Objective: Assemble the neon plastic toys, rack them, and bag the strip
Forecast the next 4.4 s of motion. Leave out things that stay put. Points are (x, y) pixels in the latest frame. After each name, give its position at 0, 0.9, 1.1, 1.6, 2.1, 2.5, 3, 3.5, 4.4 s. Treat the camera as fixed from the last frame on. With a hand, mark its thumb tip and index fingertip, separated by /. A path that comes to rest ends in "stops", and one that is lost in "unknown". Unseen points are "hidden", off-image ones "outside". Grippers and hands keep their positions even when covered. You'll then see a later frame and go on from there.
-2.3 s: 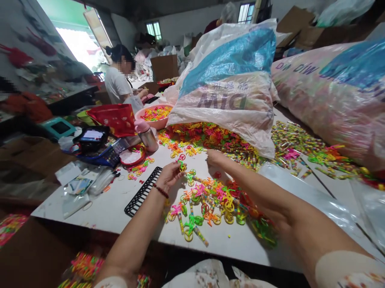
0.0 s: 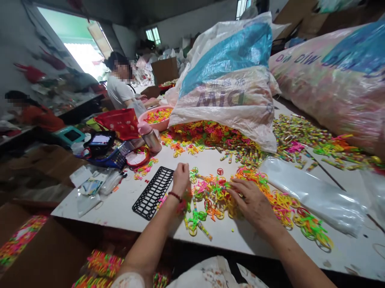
yellow toy with orange tip: hidden (203, 183) (213, 198) (205, 214) (207, 224) (207, 227) (203, 223) (182, 237) (198, 188)
left hand: (188, 165)/(188, 170) (200, 185)/(199, 180) (209, 203)/(208, 197) (206, 199)/(204, 204) (202, 204)/(203, 211) (202, 207)/(204, 212) (197, 212)/(201, 216) (182, 213)/(179, 199) (157, 210)/(144, 197)
right hand: (230, 190)/(226, 187) (213, 191)/(215, 177) (213, 195)/(210, 193) (220, 204)/(218, 193) (213, 219)/(212, 223) (213, 223)/(213, 234) (208, 231)/(212, 241) (188, 234)/(189, 240) (200, 191)/(197, 192)

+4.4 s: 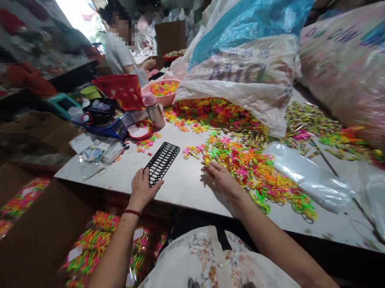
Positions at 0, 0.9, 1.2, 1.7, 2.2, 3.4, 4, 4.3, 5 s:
black plastic rack: (160, 164) (183, 168) (183, 167) (185, 168) (182, 171) (185, 166) stops
yellow toy with orange tip: (206, 160) (174, 173) (163, 171) (161, 174) (159, 176) hidden hidden hidden hidden
green toy with pink tip: hidden hidden hidden hidden hidden hidden hidden (229, 150) (189, 161)
left hand: (161, 180)/(148, 167) (176, 190)/(157, 169) (174, 189)/(154, 168) (173, 188)/(154, 168) (162, 182)/(148, 166) (164, 175)/(166, 162) (171, 178)/(174, 164) (171, 177)/(175, 164) (167, 174)/(167, 159)
right hand: (207, 164)/(202, 166) (170, 179)/(172, 178) (163, 177)/(162, 175) (165, 179)/(161, 177) (219, 174)/(221, 176) (167, 178)/(164, 176) (244, 162)/(241, 165) (228, 157)/(230, 155) (181, 168)/(183, 167)

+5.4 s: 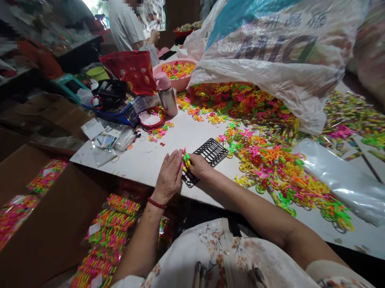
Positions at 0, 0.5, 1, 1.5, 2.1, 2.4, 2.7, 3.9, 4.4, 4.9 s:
red toy with pink tip: hidden hidden (267, 154) (191, 154) (189, 156) (189, 166) (192, 165) hidden hidden hidden
left hand: (182, 168)/(184, 152) (186, 167)/(190, 154) (188, 167)/(194, 157) (186, 167)/(190, 158) (185, 168)/(190, 160) (188, 170)/(193, 156) (189, 169)/(195, 157) (186, 169)/(192, 153) (189, 169)/(196, 154) (192, 169)/(196, 153)
right hand: (184, 165)/(183, 166) (188, 167)/(186, 164) (268, 159)/(265, 161) (184, 159)/(186, 160) (186, 160)/(187, 163) (188, 171)/(185, 166) (211, 158)/(207, 155) (190, 166)/(187, 164) (193, 165)/(190, 163) (192, 169)/(188, 165)

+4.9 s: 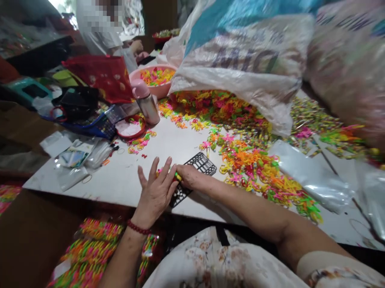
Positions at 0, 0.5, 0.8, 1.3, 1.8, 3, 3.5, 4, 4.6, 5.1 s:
black plastic rack: (190, 178) (189, 180) (191, 180) (186, 185) (191, 183) stops
yellow toy with pink tip: (206, 147) (206, 148) (204, 147) (192, 156) (180, 170) hidden hidden hidden hidden hidden
yellow toy with pink propeller: hidden hidden hidden hidden hidden (235, 183) (215, 172) (183, 173) hidden hidden
yellow toy with orange tip: hidden hidden hidden hidden hidden hidden hidden hidden (231, 173) (207, 164)
left hand: (175, 183)/(178, 166) (180, 181)/(185, 170) (177, 184)/(179, 179) (175, 183)/(178, 182) (174, 183)/(178, 178) (180, 182)/(184, 174) (177, 183)/(183, 176) (178, 183)/(182, 174) (184, 184)/(190, 169) (186, 188)/(189, 173)
right hand: (176, 181)/(172, 177) (206, 152)/(210, 153) (204, 150)/(208, 153) (191, 164)/(191, 159) (178, 176)/(176, 174) (234, 188)/(240, 191) (206, 177)/(207, 177) (182, 178)/(180, 179) (227, 174)/(231, 174) (199, 170)/(200, 170)

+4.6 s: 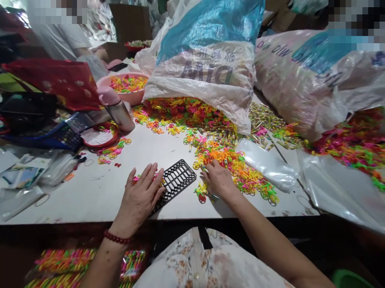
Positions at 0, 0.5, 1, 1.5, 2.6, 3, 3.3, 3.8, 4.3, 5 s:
yellow toy with orange tip: (205, 170) (181, 164) (164, 173) (167, 181) hidden hidden hidden hidden hidden hidden
yellow toy with green tip: hidden hidden hidden hidden hidden hidden hidden (182, 155) (173, 167) (168, 178)
left hand: (160, 187)/(165, 170) (162, 190)/(164, 175) (163, 192)/(165, 172) (166, 191)/(171, 172) (162, 184)/(168, 176) (162, 186)/(167, 170) (163, 186)/(168, 169) (164, 185)/(167, 170) (160, 183)/(164, 164) (170, 185)/(175, 170)
right hand: (202, 172)/(206, 172) (175, 171)/(177, 171) (167, 179)/(162, 178) (190, 175)/(185, 170) (167, 177)/(168, 178) (170, 179)/(168, 180) (168, 178)/(167, 180) (176, 161)/(180, 162) (166, 175)/(166, 173) (186, 174)/(186, 170)

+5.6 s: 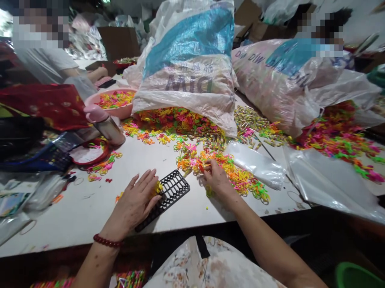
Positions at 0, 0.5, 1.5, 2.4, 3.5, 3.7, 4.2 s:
black plastic rack: (161, 199) (155, 203) (166, 198) (162, 202) stops
orange and red toy: (205, 166) (171, 176) (164, 190) (164, 190) hidden hidden hidden
green toy with orange tip: hidden hidden hidden (175, 175) (169, 191) stops
orange and yellow toy: hidden hidden hidden hidden (191, 158) (191, 158) (175, 176)
left hand: (158, 195)/(160, 178) (156, 199)/(160, 182) (164, 196)/(166, 178) (162, 199)/(165, 183) (168, 198)/(171, 181) stops
right hand: (205, 171)/(204, 164) (168, 182)/(168, 183) (186, 175)/(188, 176) (168, 180)/(172, 179) (191, 166)/(191, 169) (193, 165)/(191, 166) (170, 181)/(171, 182)

